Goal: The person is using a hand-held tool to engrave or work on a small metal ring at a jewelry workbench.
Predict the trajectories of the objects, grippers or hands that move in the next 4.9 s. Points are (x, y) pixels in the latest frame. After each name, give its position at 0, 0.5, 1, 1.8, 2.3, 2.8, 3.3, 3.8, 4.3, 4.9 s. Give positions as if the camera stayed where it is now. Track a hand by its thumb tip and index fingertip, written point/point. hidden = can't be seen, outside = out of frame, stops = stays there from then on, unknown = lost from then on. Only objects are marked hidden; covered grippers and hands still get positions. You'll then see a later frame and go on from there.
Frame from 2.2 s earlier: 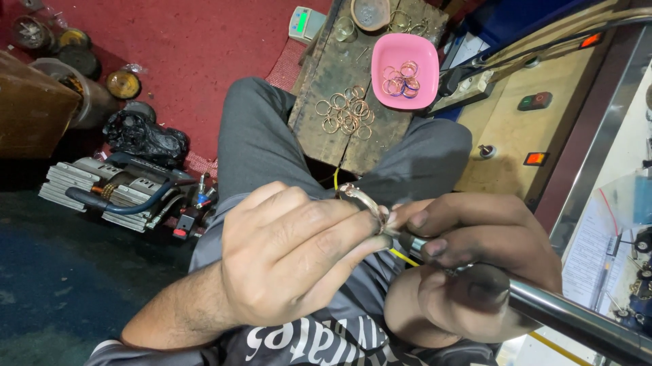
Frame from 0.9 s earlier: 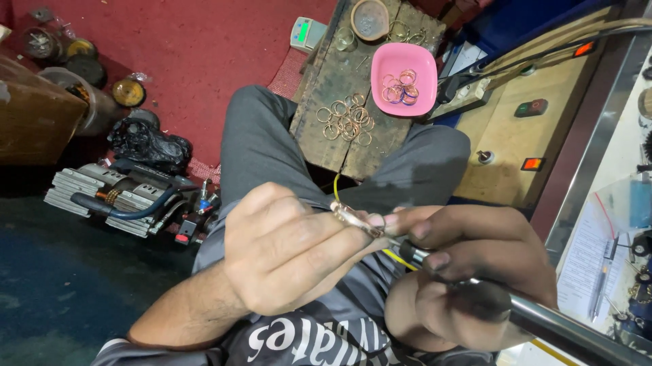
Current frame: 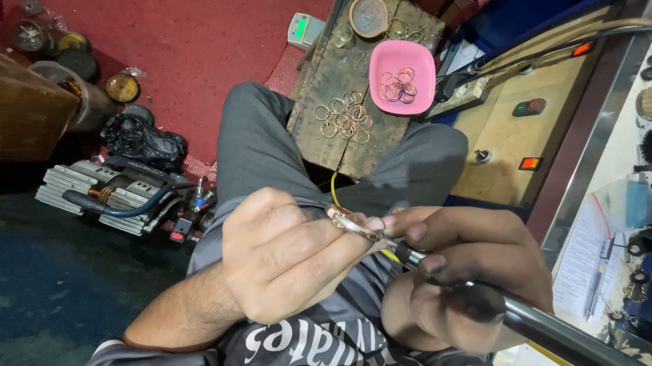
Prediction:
rose-gold metal ring: (352, 225) (353, 223) (352, 222) (356, 221) (353, 218) (352, 218) (353, 218) (352, 217) (351, 215) (359, 208)
left hand: (372, 240)/(368, 232) (375, 238)/(366, 231) (378, 233)/(370, 227) (381, 234)/(371, 227) (384, 234)/(369, 225) (387, 233)/(368, 226) (385, 236)/(369, 230) (383, 232)/(367, 229) (379, 231)/(365, 225) (378, 236)/(372, 221)
right hand: (424, 286)/(438, 267) (420, 287)/(437, 265) (418, 283)/(435, 263) (417, 282)/(441, 258) (418, 283)/(436, 261) (413, 281)/(437, 262) (421, 267)/(434, 254) (417, 268)/(430, 255) (426, 278)/(426, 251) (449, 287)/(431, 253)

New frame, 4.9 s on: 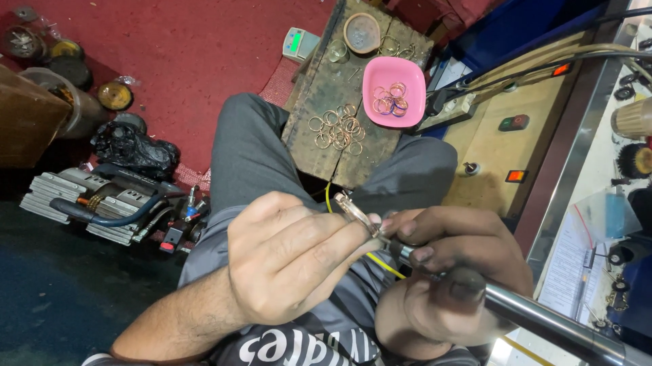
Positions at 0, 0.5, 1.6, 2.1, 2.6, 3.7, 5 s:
rose-gold metal ring: (358, 215) (362, 214) (377, 216) (377, 216) (377, 217) (352, 221) (347, 215)
steel rotary engraving handpiece: (505, 303) (505, 303) (511, 305) (509, 303) (506, 304) (501, 307) (494, 295)
left hand: (375, 241)/(370, 227) (382, 247)/(367, 232) (385, 251)/(370, 233) (382, 252)/(371, 235) (382, 253)/(370, 233) (377, 241)/(363, 232) (376, 234)/(361, 228)
right hand: (443, 287)/(426, 257) (419, 272)/(430, 259) (420, 283)/(434, 261) (423, 270)/(430, 259) (427, 270)/(429, 262) (406, 273)/(426, 259) (409, 277)/(421, 249)

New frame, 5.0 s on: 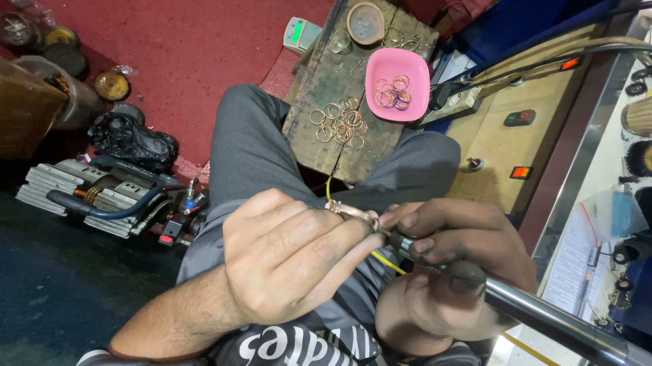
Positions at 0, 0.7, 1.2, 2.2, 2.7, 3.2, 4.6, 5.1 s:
rose-gold metal ring: (352, 213) (378, 210) (375, 198) (368, 209) (374, 212) (371, 210) (376, 220) (368, 217)
steel rotary engraving handpiece: (505, 299) (535, 293) (525, 295) (512, 311) (526, 311) (512, 314) (516, 327) (519, 324)
left hand: (383, 234)/(367, 227) (376, 246)/(376, 233) (370, 235)/(371, 200) (382, 243)/(369, 222) (385, 252)/(376, 223) (386, 245)/(375, 224) (382, 261)/(373, 241) (382, 262)/(369, 230)
right hand: (416, 279)/(429, 250) (534, 338)/(509, 247) (506, 299)/(473, 242) (435, 285)/(432, 259) (507, 291)/(450, 262) (413, 285)/(433, 264) (453, 297)/(434, 275) (495, 307)/(444, 275)

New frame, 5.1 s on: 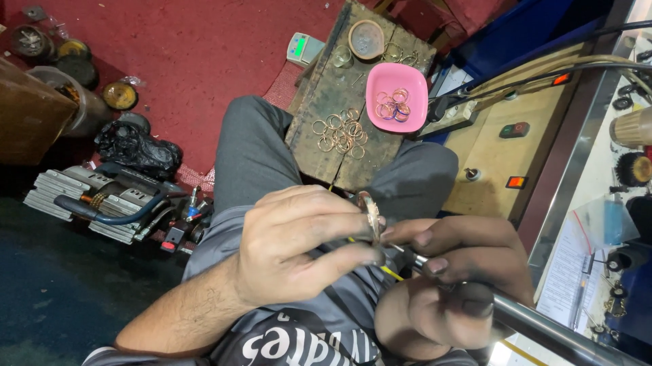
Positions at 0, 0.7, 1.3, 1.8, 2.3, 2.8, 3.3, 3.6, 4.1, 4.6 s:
rose-gold metal ring: (370, 217) (376, 216) (372, 216) (364, 215) (360, 211) (359, 208) (358, 207) (357, 208) stops
steel rotary engraving handpiece: (507, 312) (502, 307) (498, 304) (496, 301) (492, 292) (489, 286) (487, 283) (486, 283) (490, 290) (493, 292)
left hand: (383, 258)/(371, 228) (382, 253)/(371, 233) (384, 254)/(373, 234) (382, 253)/(373, 231) (383, 241)/(371, 224) (382, 238)/(370, 220) (382, 238)/(369, 220) (381, 237)/(369, 220) (384, 241)/(371, 221) (383, 247)/(373, 225)
right hand: (484, 295)/(440, 270) (430, 276)/(430, 264) (434, 268)/(429, 262) (415, 277)/(429, 262) (412, 263)/(424, 252) (418, 259)/(421, 246) (420, 255)/(417, 246) (432, 262)/(416, 247) (407, 267)/(422, 251) (407, 272)/(427, 254)

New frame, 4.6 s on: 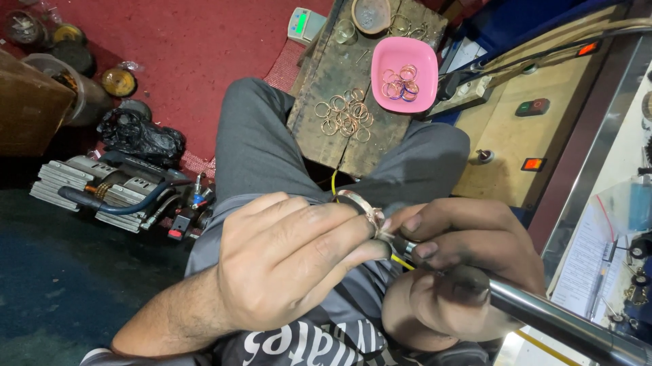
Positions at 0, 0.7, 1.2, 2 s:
steel rotary engraving handpiece: (511, 300) (514, 304) (515, 310) (510, 325)
left hand: (386, 249)/(374, 225) (386, 253)/(371, 231) (385, 262)/(372, 235) (384, 259)/(370, 238)
right hand: (413, 275)/(435, 255) (415, 276)/(436, 259) (416, 286)/(435, 265) (421, 291)/(431, 271)

